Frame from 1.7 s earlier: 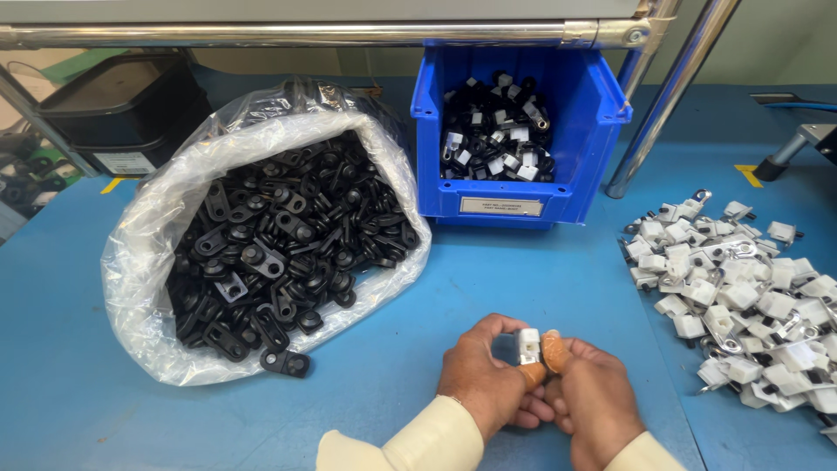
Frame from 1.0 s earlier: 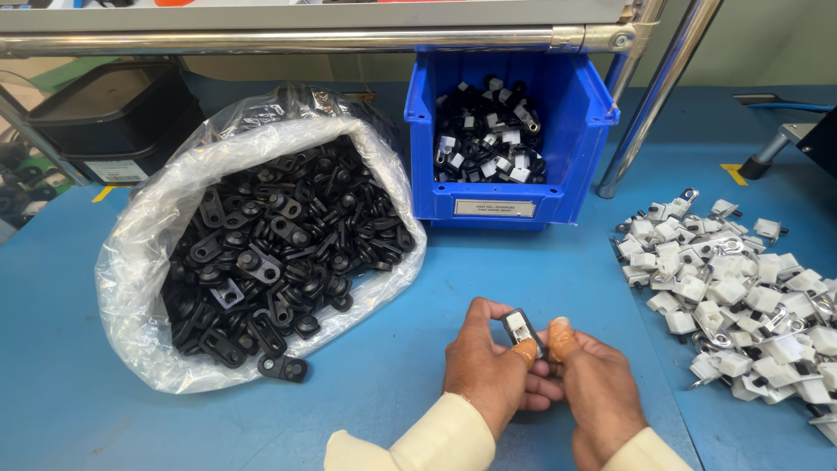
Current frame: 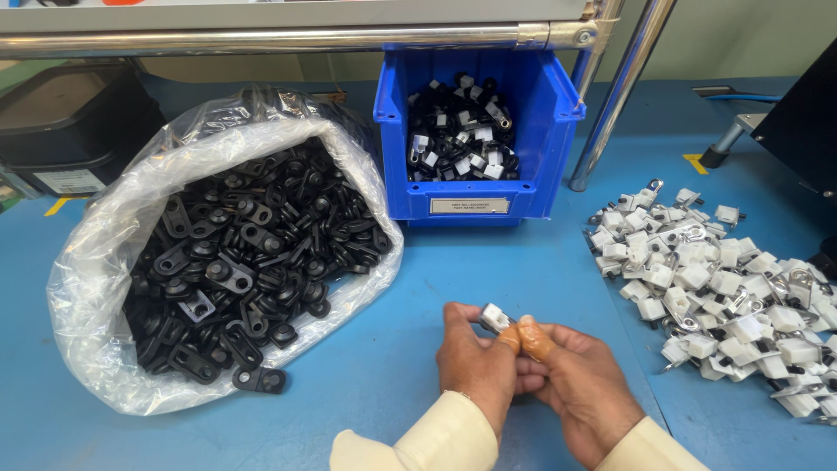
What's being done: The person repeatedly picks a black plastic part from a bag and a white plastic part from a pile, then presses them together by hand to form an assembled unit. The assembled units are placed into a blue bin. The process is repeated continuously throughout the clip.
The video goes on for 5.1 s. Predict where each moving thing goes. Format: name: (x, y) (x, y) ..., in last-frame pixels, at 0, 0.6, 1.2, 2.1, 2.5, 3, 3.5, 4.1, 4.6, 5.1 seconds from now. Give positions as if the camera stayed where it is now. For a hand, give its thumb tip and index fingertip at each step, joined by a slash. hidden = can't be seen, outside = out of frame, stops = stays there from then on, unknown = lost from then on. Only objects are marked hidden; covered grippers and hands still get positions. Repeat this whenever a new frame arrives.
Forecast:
black and white switch assembly: (498, 322) (528, 337) (524, 337) (527, 342) (524, 339) (509, 342) (517, 390) hidden hidden hidden
left hand: (515, 328)/(490, 315) (519, 337)/(516, 336) (518, 350)/(517, 336) (525, 332)/(515, 344) (535, 357)/(517, 341) (491, 320)/(506, 351) (500, 358)/(496, 379) (433, 379)/(435, 384) (458, 395)/(456, 397) (454, 404)/(455, 408)
right hand: (530, 329)/(517, 342) (556, 313)/(531, 331) (564, 334)/(543, 328) (540, 327)/(528, 329) (545, 330)/(534, 322) (536, 325)/(519, 323) (515, 367)/(516, 374) (601, 328)/(600, 311) (702, 361)/(699, 320) (687, 376)/(692, 342)

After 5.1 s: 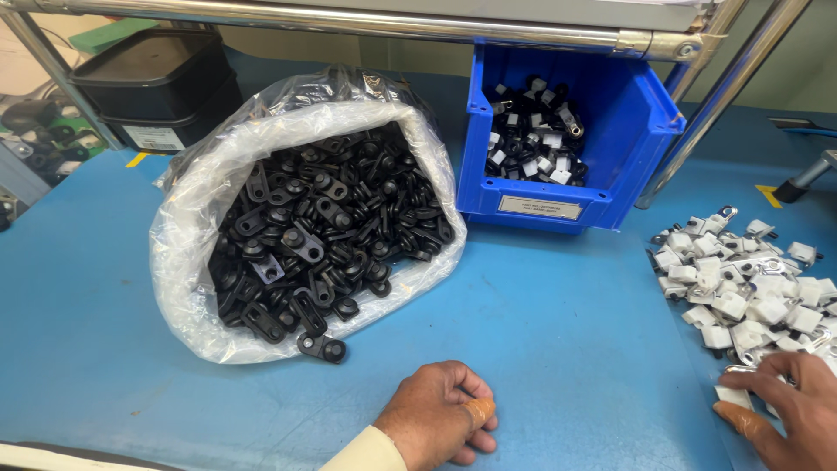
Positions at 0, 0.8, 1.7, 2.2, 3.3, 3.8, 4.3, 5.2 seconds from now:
white plastic part with metal tab: (734, 396) (650, 377) (629, 370) (627, 372) (635, 359) (610, 349) (589, 348) (581, 342)
black oval plastic part: hidden hidden hidden (512, 339) (474, 331) (526, 364) (551, 370) (552, 377)
left hand: (488, 402)/(487, 406) (477, 400)/(476, 402) (360, 239)/(348, 234) (520, 367)/(498, 347) (477, 341)/(462, 331) (519, 342)/(502, 341) (546, 357)/(532, 370) (541, 357)/(521, 372)
right hand: (724, 414)/(733, 380) (635, 396)/(681, 351) (610, 381)/(625, 355) (611, 389)/(625, 365) (601, 373)/(623, 350) (585, 360)/(597, 343) (558, 364)/(571, 337) (550, 356)/(561, 334)

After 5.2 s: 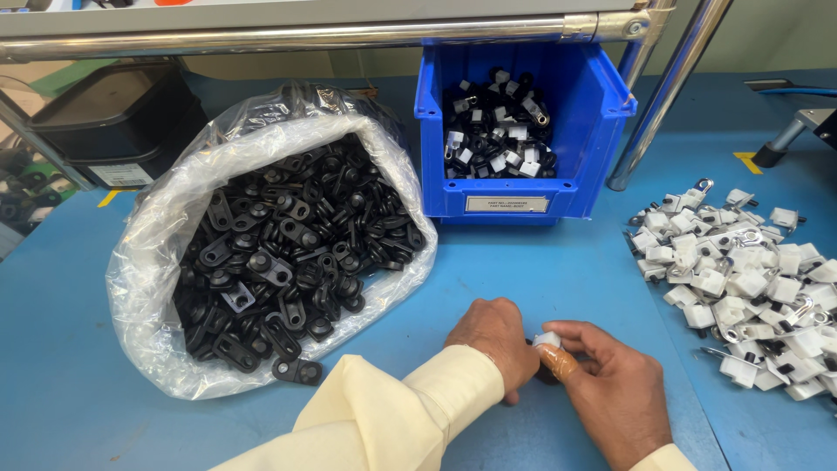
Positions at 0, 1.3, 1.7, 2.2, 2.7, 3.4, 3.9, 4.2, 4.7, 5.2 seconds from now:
white plastic part with metal tab: (547, 343) (534, 337) (533, 335) (531, 341) (518, 351) (517, 357) (519, 345) (520, 339) (521, 340) (524, 345)
black oval plastic part: (544, 372) (523, 349) (536, 366) (533, 374) (509, 368) (508, 364) (508, 354) (518, 361) (523, 370) (516, 353)
left hand: (531, 352)/(513, 370) (527, 368)/(516, 369) (531, 352)/(517, 365) (521, 358)/(499, 340) (505, 367)/(489, 379) (492, 349)/(496, 365) (523, 376)/(502, 383) (499, 366)/(501, 373) (504, 364)/(509, 364) (529, 360)/(518, 342)
right hand: (542, 350)/(551, 326) (538, 343)/(532, 322) (537, 340)/(525, 325) (532, 354)/(531, 315) (513, 358)/(510, 329) (516, 363)/(507, 344) (516, 347)/(514, 328) (522, 342)/(512, 329) (534, 346)/(521, 329) (521, 338)/(523, 338)

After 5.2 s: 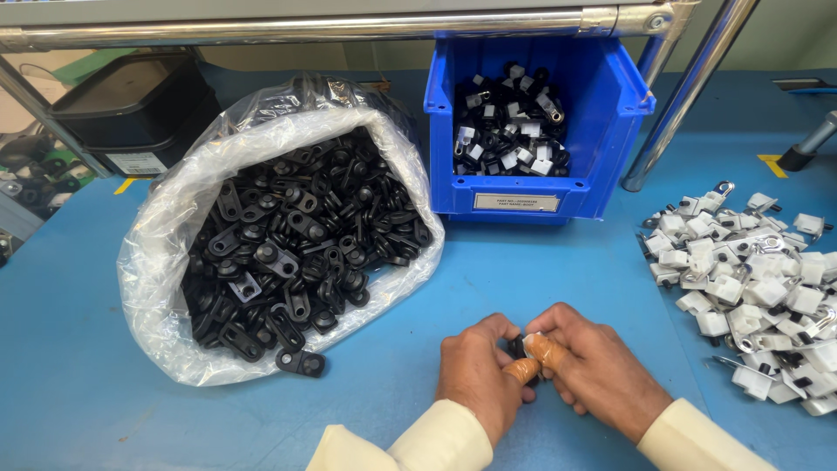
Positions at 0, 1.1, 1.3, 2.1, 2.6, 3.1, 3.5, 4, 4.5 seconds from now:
white plastic part with metal tab: (530, 345) (538, 344) (527, 336) (528, 344) (511, 341) (525, 330) (515, 334) (529, 354) (538, 340)
black oval plastic part: (521, 353) (534, 358) (523, 349) (536, 360) (522, 353) (523, 341) (520, 342) (520, 348) (542, 335)
left hand: (533, 361)/(524, 342) (529, 361)/(535, 372) (536, 364)/(521, 370) (539, 369)/(529, 325) (522, 358)/(515, 326) (531, 348)/(516, 317) (524, 347)/(505, 322) (530, 360)/(510, 331) (530, 342)/(526, 341)
right hand: (526, 338)/(528, 338) (539, 328)/(545, 337) (529, 337)/(541, 350) (550, 343)/(548, 361) (546, 361)/(542, 347) (554, 346)/(545, 354) (543, 347)/(531, 349) (545, 342)/(545, 359) (577, 317)/(552, 345)

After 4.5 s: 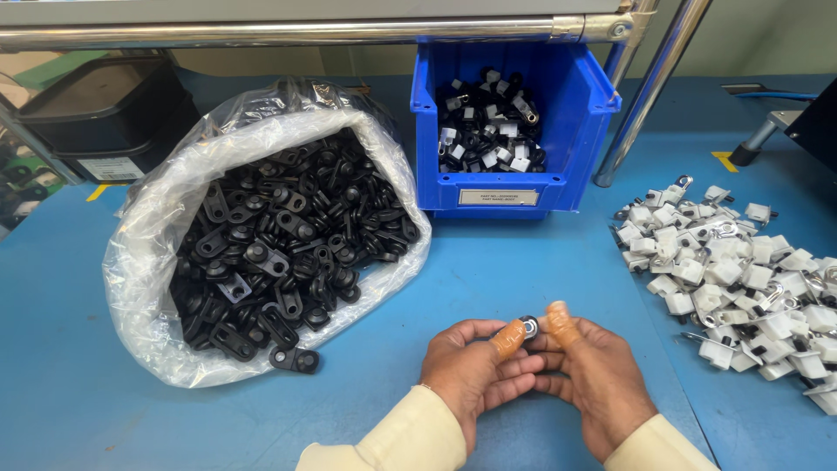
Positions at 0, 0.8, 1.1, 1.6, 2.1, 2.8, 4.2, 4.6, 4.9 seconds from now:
left hand: (516, 332)/(512, 332) (535, 336)/(526, 338) (521, 328)/(518, 335) (527, 325)/(515, 336) (521, 343)/(509, 340) (532, 353)/(516, 318) (374, 269)/(378, 262) (347, 233)/(335, 234) (353, 240)/(336, 230)
right hand: (558, 307)/(536, 335) (542, 319)/(537, 330) (566, 314)/(535, 325) (557, 321)/(535, 336) (556, 311)/(536, 325) (549, 321)/(534, 330) (713, 372)/(705, 354) (699, 355)/(721, 335) (690, 370)/(711, 348)

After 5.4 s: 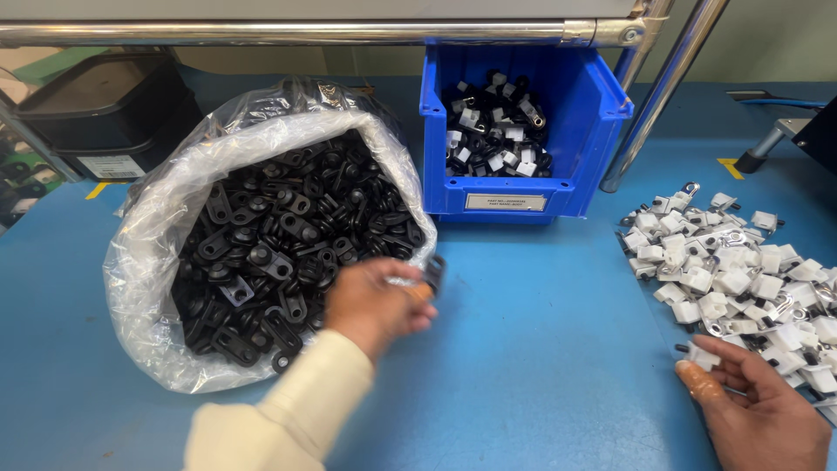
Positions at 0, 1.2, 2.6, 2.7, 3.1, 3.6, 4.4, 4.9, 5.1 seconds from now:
white plastic part with metal tab: (701, 356) (569, 331) (547, 341) (546, 342) (547, 331) (544, 328) (546, 332) (554, 342) (549, 357)
black oval plastic part: (433, 275) (545, 355) (526, 341) (525, 343) (544, 359) (541, 353) (528, 349) (529, 345) (531, 362)
left hand: (426, 289)/(423, 277) (526, 331)/(528, 315) (517, 341)/(515, 352) (518, 341)/(515, 352) (523, 337)/(518, 351) (522, 351)/(521, 357) (529, 350)/(507, 326) (543, 356)/(519, 337) (530, 351)/(524, 366)
right hand: (683, 368)/(706, 343) (561, 346)/(567, 316) (535, 351)/(539, 325) (530, 350)/(535, 325) (528, 340)/(532, 324) (545, 329)/(531, 319) (533, 329)/(533, 336) (538, 323)/(545, 340) (536, 331)/(536, 341)

